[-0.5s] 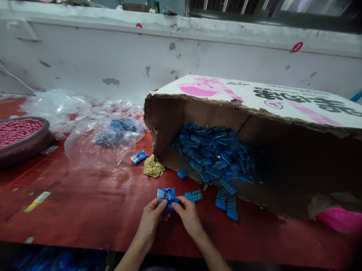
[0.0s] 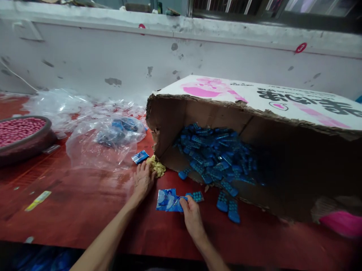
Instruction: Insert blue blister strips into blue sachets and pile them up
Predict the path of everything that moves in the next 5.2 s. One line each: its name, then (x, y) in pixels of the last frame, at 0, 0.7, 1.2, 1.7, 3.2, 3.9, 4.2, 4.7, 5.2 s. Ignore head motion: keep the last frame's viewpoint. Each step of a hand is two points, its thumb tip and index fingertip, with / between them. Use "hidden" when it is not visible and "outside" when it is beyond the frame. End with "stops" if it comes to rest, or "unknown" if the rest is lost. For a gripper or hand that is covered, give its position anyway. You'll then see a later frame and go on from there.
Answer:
blue sachet: (177, 205) (167, 206) (159, 205) (159, 199) (165, 207) (168, 207) (166, 208) stops
blue blister strip: (195, 197) (195, 197) (195, 197) (195, 197) (188, 198) (183, 201) (183, 203) (182, 206) (182, 208)
left hand: (155, 170)/(153, 163) (168, 205)/(168, 205) (160, 203)/(161, 209) (100, 192)/(94, 189) (161, 203)/(160, 210) (162, 205)/(165, 213) (160, 206)/(162, 214) stops
right hand: (182, 198)/(183, 207) (170, 203)/(171, 207) (162, 201)/(161, 206) (163, 194)/(162, 198) (192, 203)/(186, 191) (186, 195)/(186, 188) (186, 199)/(188, 189) (184, 203)/(188, 198) (183, 205)/(187, 202)

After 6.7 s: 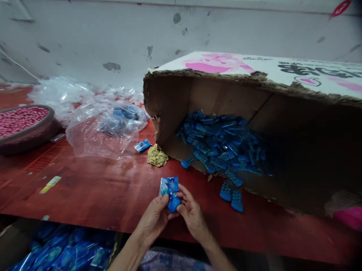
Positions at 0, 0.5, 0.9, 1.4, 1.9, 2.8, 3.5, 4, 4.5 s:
blue sachet: (171, 199) (108, 191) (64, 202) stops
blue sachet: hidden hidden hidden (169, 188) (167, 191) (159, 197) (170, 188) (170, 190) (168, 193)
left hand: (169, 194)/(175, 194) (115, 189)/(112, 190) (133, 191)/(130, 183) (156, 196)/(157, 192) (167, 193)/(167, 195) (163, 194)/(160, 200) (175, 187)/(173, 193) (172, 188)/(173, 196) (166, 191)/(165, 198)
right hand: (179, 205)/(179, 185) (176, 194)/(171, 188) (156, 163)/(155, 160) (174, 185)/(173, 186) (172, 194)/(171, 185) (178, 184)/(177, 176) (178, 186)/(177, 194) (177, 186)/(178, 198) (182, 169)/(181, 168)

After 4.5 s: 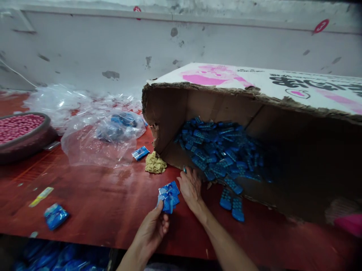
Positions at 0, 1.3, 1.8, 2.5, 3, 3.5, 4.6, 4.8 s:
blue blister strip: (184, 170) (181, 207) (178, 210) (179, 213) (174, 215) (179, 219) (180, 213) (182, 214)
left hand: (165, 201)/(164, 209) (163, 198)/(164, 206) (161, 197)/(163, 202) (162, 198)/(164, 203) (169, 203)/(172, 203) (174, 207)/(180, 204) (178, 212)/(185, 213) (174, 207)/(183, 214)
right hand: (181, 177)/(180, 176) (185, 215)/(177, 201) (184, 218)/(172, 205) (183, 219)/(173, 204) (177, 223)/(171, 206) (184, 231)/(178, 194) (184, 217)/(179, 199) (184, 210)/(180, 200)

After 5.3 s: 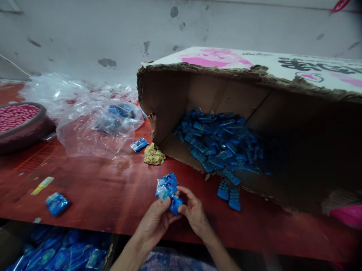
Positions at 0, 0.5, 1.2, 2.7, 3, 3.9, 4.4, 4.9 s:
blue sachet: (170, 199) (116, 192) (95, 187) stops
blue sachet: hidden hidden hidden (176, 198) (179, 202) (180, 208) (182, 207) (176, 198)
blue blister strip: (223, 189) (223, 189) (223, 189) (223, 189) (224, 187) (204, 196) (207, 194) (200, 198)
stack of flat blue sachets: (168, 181) (166, 187) (175, 184) (178, 188) stops
left hand: (171, 197)/(177, 195) (117, 191)/(107, 185) (175, 193)/(174, 178) (180, 196)/(179, 201) (178, 197)/(176, 205) (177, 200)/(178, 207) (177, 201)/(178, 208) (171, 199)/(173, 204)
right hand: (181, 209)/(177, 189) (172, 190)/(168, 180) (179, 189)/(176, 190) (181, 194)/(182, 205) (215, 187)/(217, 184) (195, 198)/(195, 186) (190, 196)/(188, 190) (196, 202)/(194, 190)

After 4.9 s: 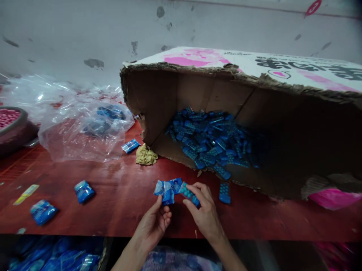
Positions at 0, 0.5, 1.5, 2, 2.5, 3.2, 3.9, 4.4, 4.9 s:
blue sachet: (167, 196) (167, 195) (165, 198) (163, 197) (166, 201) (155, 199) (96, 186) stops
blue blister strip: (190, 194) (182, 199) (180, 203) (170, 209) (173, 216) hidden hidden hidden hidden
left hand: (163, 198)/(165, 202) (162, 197)/(164, 201) (162, 195)/(164, 195) (164, 197)/(167, 194) (169, 209)/(179, 199) (153, 197)/(159, 196) (158, 194)/(157, 187) (163, 197)/(158, 180) (166, 197)/(163, 187)
right hand: (187, 199)/(184, 187) (182, 205)/(176, 193) (178, 208)/(171, 195) (173, 212)/(168, 197) (174, 224)/(173, 191) (172, 207)/(170, 193) (177, 189)/(175, 186) (171, 189)/(170, 189) (176, 182)/(174, 185)

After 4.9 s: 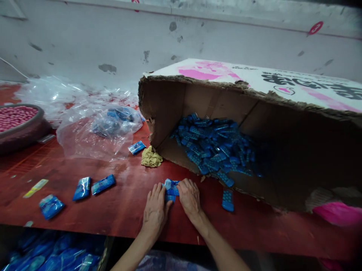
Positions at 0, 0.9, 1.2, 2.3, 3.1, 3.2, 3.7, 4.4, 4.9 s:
blue sachet: hidden (168, 195) (175, 200) (171, 200) (171, 202) (173, 203) (173, 204) (175, 208) (177, 210)
blue blister strip: (228, 200) (228, 200) (228, 200) (190, 205) (186, 210) (187, 209) (180, 214) (182, 218) (183, 218)
left hand: (170, 200)/(168, 190) (174, 192)/(172, 199) (178, 200)/(176, 203) (169, 199)/(170, 205) (169, 197)/(171, 204) (172, 199)/(173, 202) (170, 200)/(176, 198) (178, 210)/(183, 207) (179, 213)/(183, 213)
right hand: (180, 186)/(178, 189) (177, 191)/(173, 199) (190, 192)/(190, 195) (187, 211)/(185, 195) (183, 217)/(178, 200) (181, 216)/(181, 196) (183, 221)/(181, 193) (187, 227)/(180, 192) (189, 226)/(179, 194)

